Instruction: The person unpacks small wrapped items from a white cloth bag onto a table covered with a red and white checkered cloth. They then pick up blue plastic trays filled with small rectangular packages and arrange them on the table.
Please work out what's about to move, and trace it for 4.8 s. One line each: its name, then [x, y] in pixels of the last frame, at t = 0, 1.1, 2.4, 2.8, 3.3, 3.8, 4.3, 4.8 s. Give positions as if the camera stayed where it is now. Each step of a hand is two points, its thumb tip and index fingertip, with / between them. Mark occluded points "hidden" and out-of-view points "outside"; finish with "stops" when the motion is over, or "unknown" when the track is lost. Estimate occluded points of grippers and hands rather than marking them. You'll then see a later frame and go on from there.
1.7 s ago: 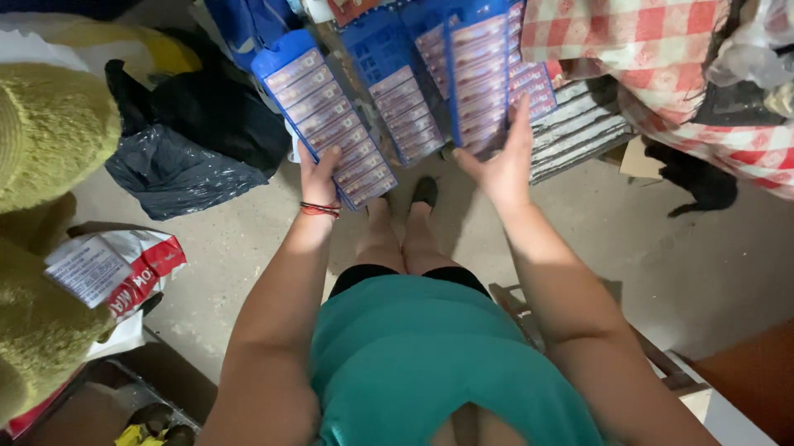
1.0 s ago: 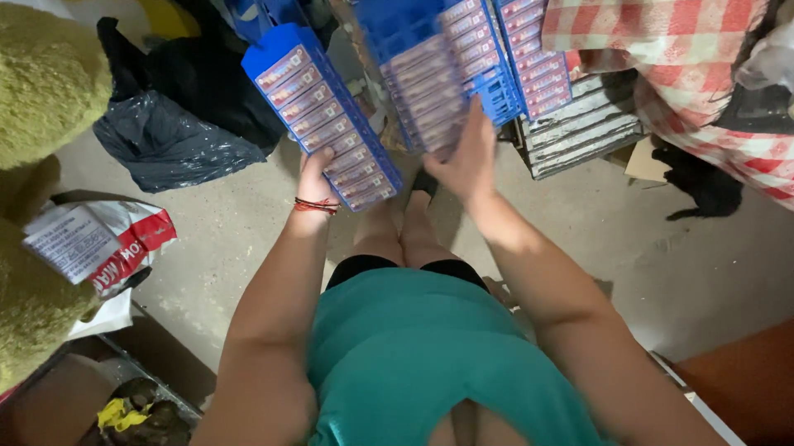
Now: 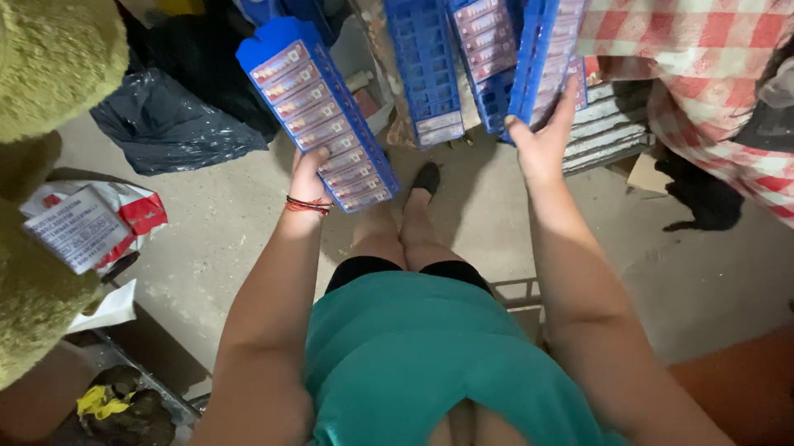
blue tray full of pink packages: [318, 116] [312, 131] [330, 113] [332, 106] [341, 102] [332, 108] [331, 99] [325, 92]
blue tray mostly filled with pink packages: [546, 52] [434, 70] [439, 72] [444, 68] [515, 50] [508, 51] stops
left hand: [328, 150]/[325, 124] [320, 163]/[322, 134] [343, 139]/[322, 114] [346, 135]/[323, 109] [353, 132]/[332, 103] [347, 140]/[323, 113] [351, 126]/[321, 101] [350, 121]/[315, 95]
right hand: [508, 120]/[572, 79] [416, 134]/[465, 78] [420, 135]/[468, 81] [431, 134]/[479, 83] [484, 103]/[549, 47] [448, 140]/[450, 157] [448, 118]/[451, 130] [429, 125]/[442, 125]

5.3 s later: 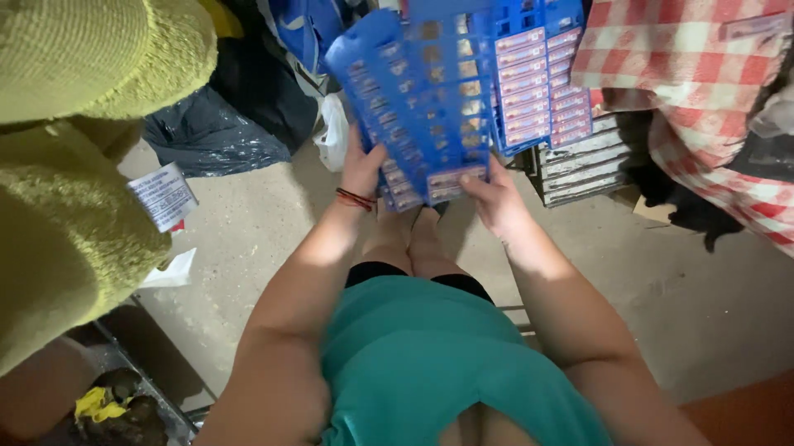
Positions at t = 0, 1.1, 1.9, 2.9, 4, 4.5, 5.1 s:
blue slotted tray, nearly empty: [452, 99] [498, 110] [596, 135] [780, 86] outside outside outside
blue slotted tray with a few packages: [378, 109] [474, 108] [490, 122] [571, 91] outside outside outside
left hand: [394, 138]/[364, 110] [478, 136]/[446, 100] [460, 134]/[456, 108] [508, 110]/[506, 80] outside outside outside
right hand: [456, 173]/[461, 147] [464, 210]/[570, 115] [552, 204]/[556, 139] [682, 149]/outside outside [741, 112]/outside outside

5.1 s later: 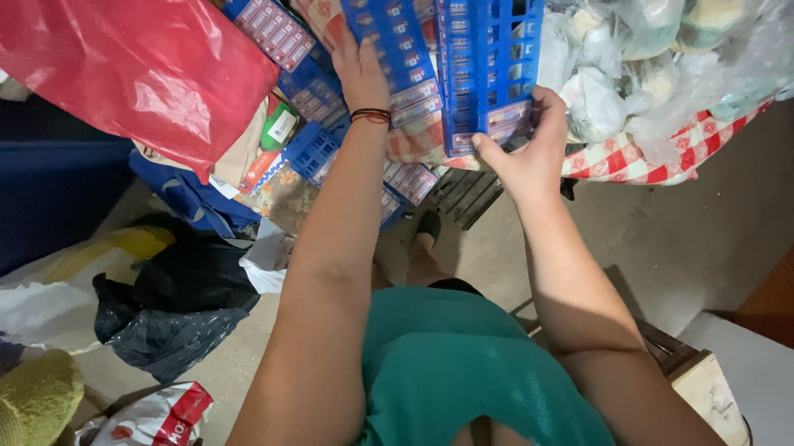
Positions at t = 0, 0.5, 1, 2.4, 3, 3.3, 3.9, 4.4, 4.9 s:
blue slotted tray, nearly empty: [506, 64] [477, 66] [593, 57] [363, 68] [372, 40] [398, 42] [402, 48] [382, 52] [293, 75]
blue slotted tray with a few packages: [397, 52] [392, 55] [409, 45] [461, 35] stops
left hand: [362, 43]/[341, 19] [382, 81]/[357, 67] [411, 90]/[388, 61] [361, 144]/[371, 137] [384, 92]/[385, 78] [401, 82]/[414, 69] [402, 94]/[396, 74] [382, 115]/[391, 108] [326, 133]/[342, 133]
right hand: [482, 135]/[535, 92] [460, 136]/[509, 92] [540, 130]/[601, 96] [419, 154]/[409, 131] [452, 106]/[458, 97] [452, 119]/[448, 69] [474, 128]/[459, 59] [402, 178]/[399, 141] [466, 80]/[447, 63]

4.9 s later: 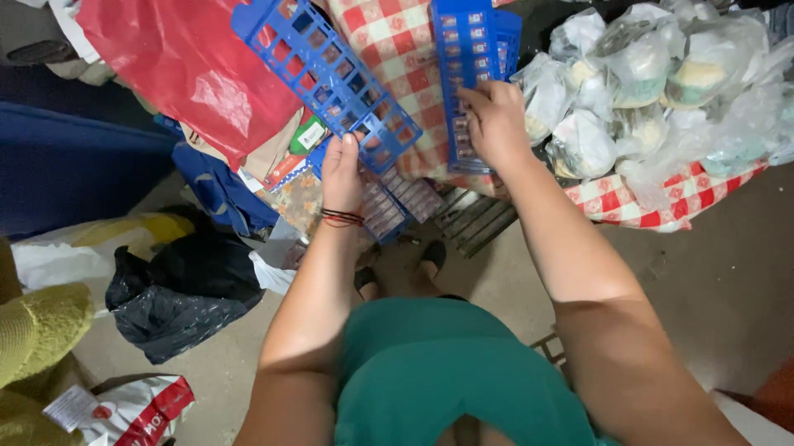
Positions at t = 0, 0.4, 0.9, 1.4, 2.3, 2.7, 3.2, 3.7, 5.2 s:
blue tray full of pink packages: hidden hidden hidden hidden hidden hidden [477, 81] [470, 80] [370, 135]
blue slotted tray, nearly empty: [329, 84] [336, 83] [351, 85] [371, 79] [716, 65] [703, 88] stops
blue slotted tray with a few packages: [466, 68] [466, 68] [466, 68] [466, 68] [466, 68] [473, 72] [406, 90] [344, 138] hidden
left hand: [348, 137]/[362, 140] [350, 142]/[364, 147] [357, 146]/[370, 152] [370, 149]/[379, 156] [450, 137]/[443, 133] [465, 127]/[442, 105] [421, 147]/[418, 128] [333, 169]/[346, 171] [390, 169]/[368, 152]
right hand: [473, 107]/[459, 92] [479, 125]/[482, 70] [442, 144]/[461, 89] [448, 140]/[459, 95] [630, 105]/[707, 73] [497, 128]/[510, 98] [464, 174]/[461, 143] [495, 142]/[506, 120] [389, 234]/[445, 158]

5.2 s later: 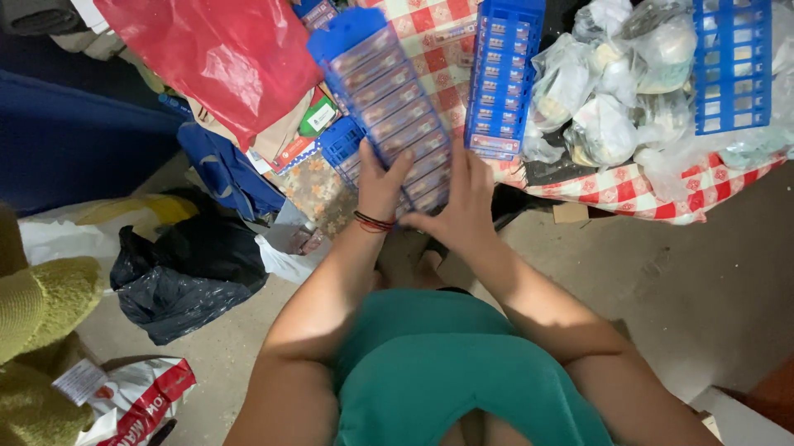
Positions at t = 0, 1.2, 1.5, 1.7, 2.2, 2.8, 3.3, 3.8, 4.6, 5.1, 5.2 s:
blue tray full of pink packages: [387, 111] [386, 85] [417, 61] [418, 61] [421, 57] [412, 63] [361, 96] [212, 171] [266, 176] [347, 142] [370, 138]
blue slotted tray with one package: [501, 77] [501, 77] [506, 73] [507, 71] [558, 77] [528, 80] [499, 85] [500, 93] [529, 91] [486, 106] [452, 116]
blue tray full of pink packages: hidden hidden hidden hidden [496, 79] [496, 79] [483, 87] [483, 98] [505, 99] [457, 106] [420, 116]
left hand: [405, 149]/[382, 131] [397, 120]/[375, 87] [421, 84]/[410, 75] [423, 79]/[412, 74] [420, 65]/[388, 49] [407, 93]/[392, 70] [366, 135]/[341, 107] [242, 212]/[224, 195] [288, 217]/[268, 202] [367, 186]/[346, 163] [381, 178]/[362, 157]
right hand: [404, 215]/[465, 136] [504, 156]/[514, 148] [464, 155]/[521, 127] [478, 145]/[527, 126] [559, 142]/[568, 131] [499, 145]/[541, 128] [467, 148]/[514, 124] [474, 142]/[517, 123] [517, 134]/[527, 137] [464, 170]/[500, 160] [439, 188]/[477, 172]

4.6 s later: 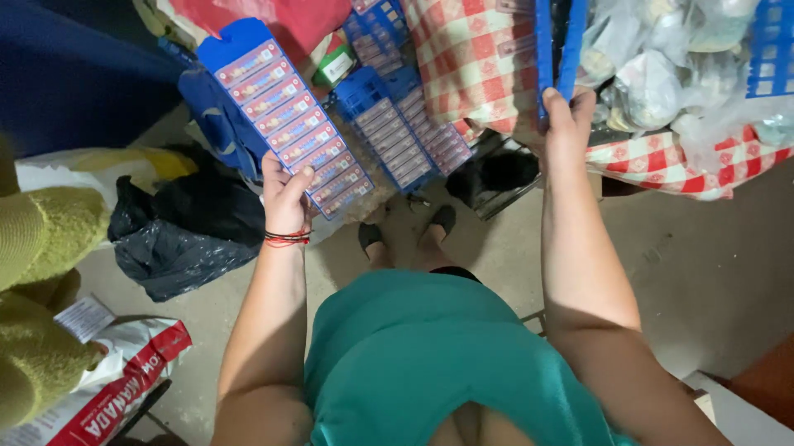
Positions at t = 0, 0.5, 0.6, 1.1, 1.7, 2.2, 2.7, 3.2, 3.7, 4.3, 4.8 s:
blue tray full of pink packages: [285, 119] [375, 86] [399, 83] hidden hidden hidden hidden hidden hidden hidden hidden
blue tray mostly filled with pink packages: [386, 130] [386, 130] [386, 130] [386, 130] [386, 130] [386, 130] [404, 115] [387, 122] [385, 120] [473, 66] [476, 49]
blue slotted tray with one package: [571, 43] [531, 53] [496, 59] [377, 90] [300, 157] [301, 196] [307, 190] [304, 196] [318, 193] [333, 175] [339, 168]
blue tray full of pink packages: [543, 52] [498, 51] [459, 57] hidden hidden hidden hidden hidden hidden hidden hidden
left hand: [306, 166]/[284, 150] [393, 136]/[371, 110] [409, 128]/[389, 105] [380, 153]/[371, 118] [313, 197]/[302, 167] [322, 212]/[309, 207] [327, 206]/[310, 196] [326, 212]/[309, 204] [335, 205]/[311, 200] [351, 187]/[334, 189] [354, 176]/[310, 172]
right hand: [553, 91]/[563, 95] [496, 124]/[538, 113] [470, 141]/[515, 123] [413, 193]/[457, 106] [341, 209]/[334, 148] [374, 182]/[408, 127] [395, 163]/[418, 112] [393, 169]/[410, 121] [388, 176]/[415, 122] [470, 143]/[516, 75] [470, 130]/[522, 58]

